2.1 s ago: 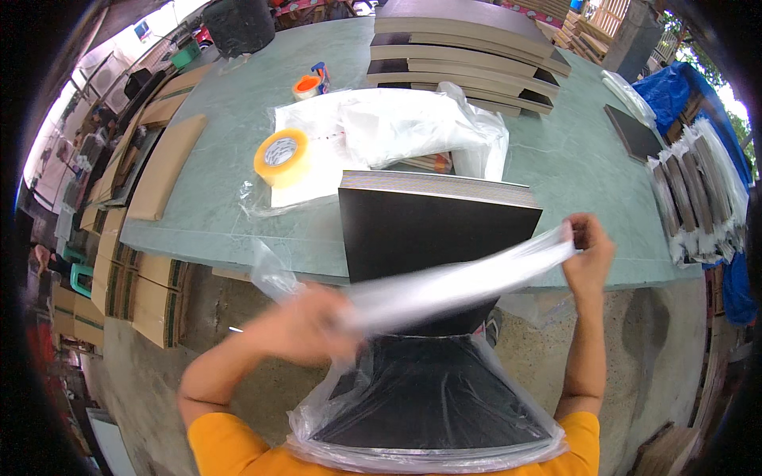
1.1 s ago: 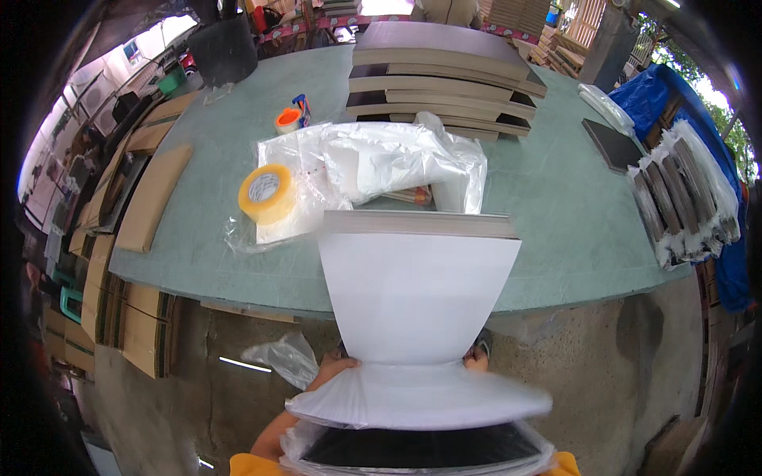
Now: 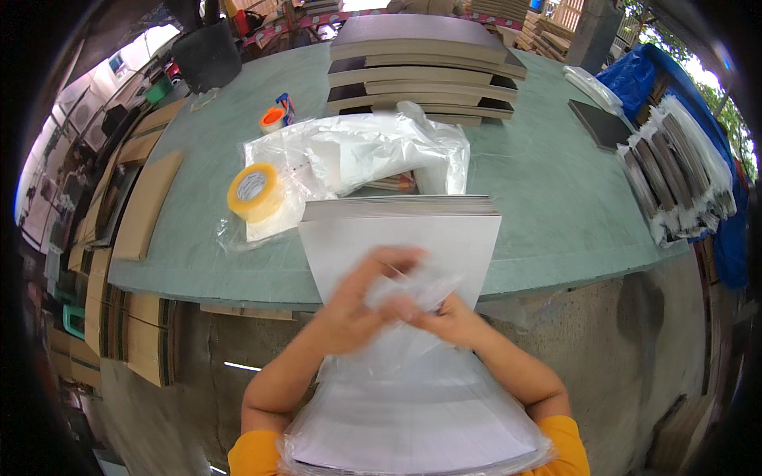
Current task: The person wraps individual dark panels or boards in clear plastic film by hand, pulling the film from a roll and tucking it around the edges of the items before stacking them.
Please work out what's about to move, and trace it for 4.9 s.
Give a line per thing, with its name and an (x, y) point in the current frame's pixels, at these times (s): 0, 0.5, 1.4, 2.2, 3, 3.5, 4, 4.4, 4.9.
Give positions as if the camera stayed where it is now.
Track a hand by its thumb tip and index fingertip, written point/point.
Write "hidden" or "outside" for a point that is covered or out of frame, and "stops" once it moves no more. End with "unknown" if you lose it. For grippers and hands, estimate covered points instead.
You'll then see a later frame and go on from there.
black and white panel: (402, 262) (402, 262) (402, 262) (402, 262) (402, 262) (382, 287) (409, 347) (409, 370) (412, 389)
clear plastic film sheet: (411, 315) (403, 318) (382, 284) (430, 329) (441, 317) (372, 251) (410, 346) (410, 372) (412, 385)
left hand: (410, 297)/(414, 263) (377, 292)/(368, 294) (296, 257)/(292, 264) (409, 329)/(406, 334) (360, 355)/(354, 350) (270, 257)/(279, 207) (301, 344)/(319, 335) (347, 363)/(347, 361) (348, 351)/(334, 349)
right hand: (405, 322)/(403, 310) (438, 328)/(437, 314) (477, 279)/(468, 295) (475, 336)/(458, 366) (510, 331)/(503, 322) (507, 255)/(486, 218) (484, 335)/(479, 334) (454, 339)/(454, 334) (466, 338)/(467, 333)

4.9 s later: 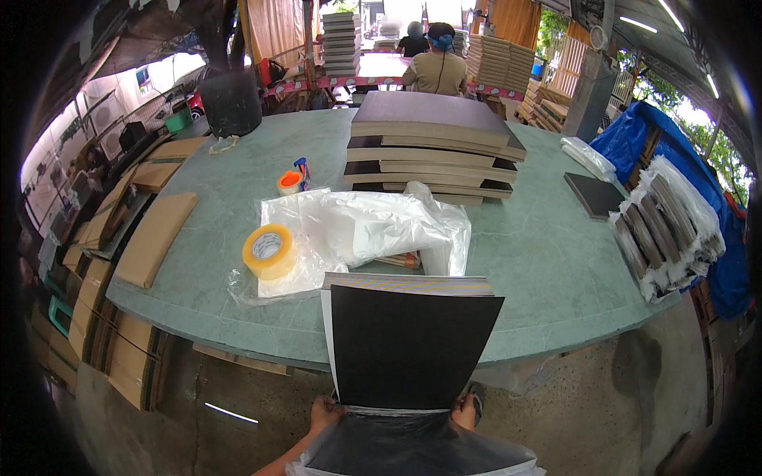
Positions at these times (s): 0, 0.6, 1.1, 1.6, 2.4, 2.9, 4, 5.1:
clear plastic film sheet: hidden hidden hidden hidden hidden (434, 226) (248, 145) (379, 364)
left hand: (344, 408)/(331, 405) (319, 395)/(314, 389) (358, 429)/(352, 421) (353, 420)/(355, 416) (498, 153)/(497, 141) (444, 219)/(442, 216) (249, 193)/(236, 177) (398, 390)/(390, 365)
right hand: (460, 402)/(461, 398) (483, 374)/(486, 370) (448, 430)/(460, 420) (438, 415)/(433, 422) (441, 417)/(439, 427) (438, 417)/(433, 423) (413, 441)/(403, 427) (434, 364)/(434, 361)

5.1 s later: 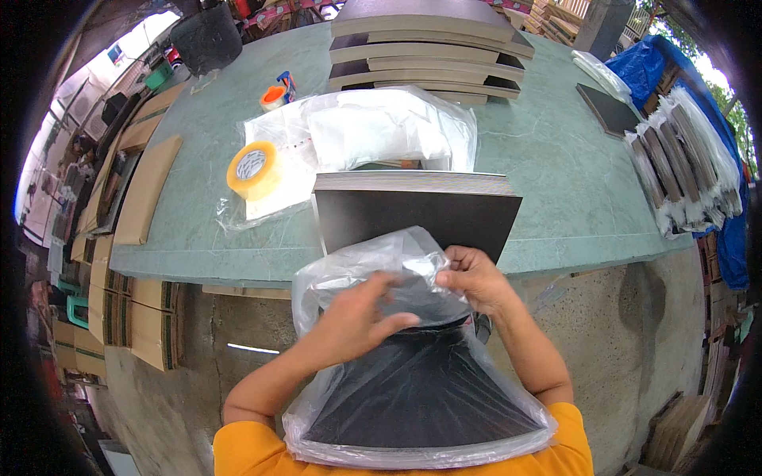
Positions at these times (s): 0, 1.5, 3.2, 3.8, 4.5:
black and white panel: (417, 238) (417, 238) (417, 238) (417, 238) (408, 267)
clear plastic film sheet: (375, 280) (376, 310) (394, 326) (409, 282) (398, 225)
left hand: (397, 310)/(387, 280) (350, 309)/(360, 294) (369, 287)/(370, 297) (369, 352)/(375, 343) (291, 221)/(311, 170)
right hand: (438, 277)/(437, 274) (454, 286)/(449, 284) (487, 371)/(455, 361) (505, 272)/(494, 254) (534, 230)/(520, 183)

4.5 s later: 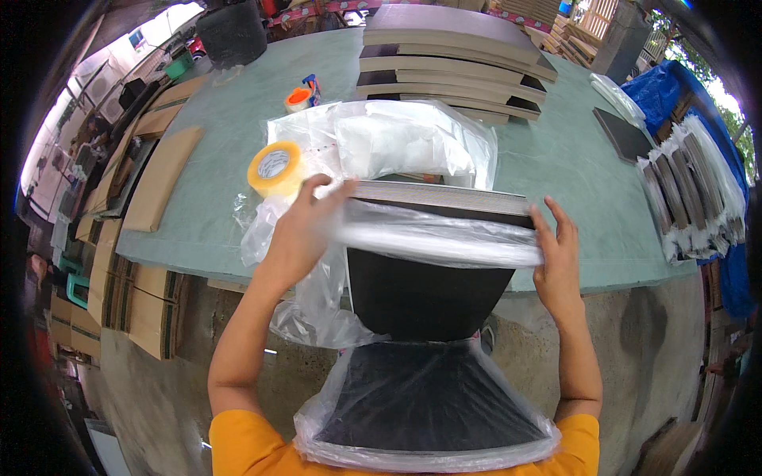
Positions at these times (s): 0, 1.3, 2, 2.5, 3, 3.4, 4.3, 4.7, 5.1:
black and white panel: (431, 280) (407, 392) (421, 408) stops
clear plastic film sheet: (423, 238) (378, 396) (400, 324) (408, 325) (428, 343) (424, 325) (417, 310) (435, 332) (408, 273)
left hand: (315, 225)/(340, 177) (347, 392)/(364, 383) (358, 209)/(367, 234) (409, 307)/(404, 298) (455, 330)/(440, 320) (435, 309)/(424, 302) (425, 285)/(435, 288) (374, 385)/(396, 376) (326, 280)/(318, 269)
right hand: (549, 251)/(540, 206) (499, 457)/(441, 452) (447, 348)/(439, 336) (454, 361)/(446, 339) (472, 298)/(465, 310) (463, 290)/(465, 301) (438, 395)/(427, 385) (499, 337)/(498, 323) (549, 270)/(547, 244)

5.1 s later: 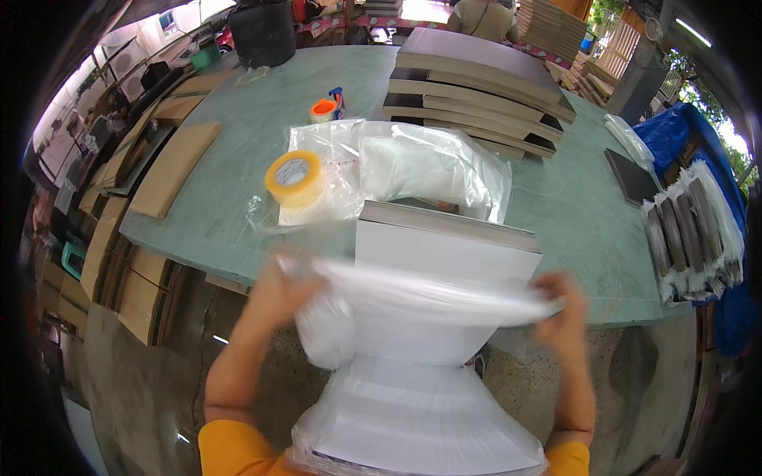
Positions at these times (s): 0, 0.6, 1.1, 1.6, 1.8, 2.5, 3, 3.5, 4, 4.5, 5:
black and white panel: (437, 292) (422, 331) (404, 412) (406, 430) (405, 415) stops
clear plastic film sheet: (417, 295) (416, 328) (404, 412) (390, 405) (396, 391) (426, 308) (429, 328) (408, 319) (403, 281) (474, 343) (442, 356)
left hand: (333, 295)/(325, 283) (321, 309)/(339, 284) (357, 354)/(346, 348) (403, 423)/(409, 420) (406, 364)/(400, 356) (403, 291)/(399, 261) (461, 326)/(442, 323) (214, 244)/(209, 236) (311, 230)/(307, 223) (464, 311)/(459, 308) (438, 410)/(432, 393)
right hand: (551, 300)/(551, 276) (557, 342)/(549, 324) (468, 357)/(472, 343) (431, 438)/(406, 417) (426, 385)/(424, 370) (476, 324)/(472, 306) (466, 308)/(467, 313) (531, 309)/(522, 308) (508, 302)/(503, 313) (488, 360)/(476, 349) (506, 377)/(497, 351)

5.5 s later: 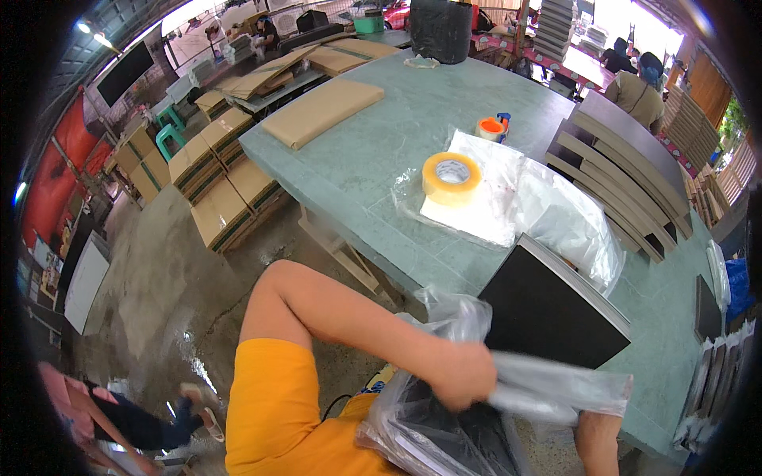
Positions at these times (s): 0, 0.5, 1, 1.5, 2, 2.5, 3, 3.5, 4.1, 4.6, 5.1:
black and white panel: (548, 319) (524, 343) (522, 368) (479, 379) (481, 427) (458, 427) stops
clear plastic film sheet: (524, 383) (520, 309) (536, 355) (480, 376) (445, 414) (504, 384) (522, 352) (536, 369) (583, 369) (565, 386) (536, 362)
left hand: (464, 396)/(461, 388) (467, 234)/(478, 207) (471, 299)/(502, 274) (413, 353)/(416, 345) (441, 445)/(446, 443) (588, 372)/(602, 346) (523, 336)/(543, 310) (529, 368)/(522, 358) (571, 373)/(568, 365) (535, 383)/(521, 377) (459, 353)/(460, 348)
right hand: (575, 412)/(585, 396) (603, 380)/(612, 354) (604, 419)/(615, 400) (500, 410)/(501, 411) outside (535, 366)/(529, 361) (539, 379)/(540, 368) (560, 358)/(550, 366) (606, 375)/(621, 343) (548, 418)/(548, 402) (568, 424)/(579, 411)

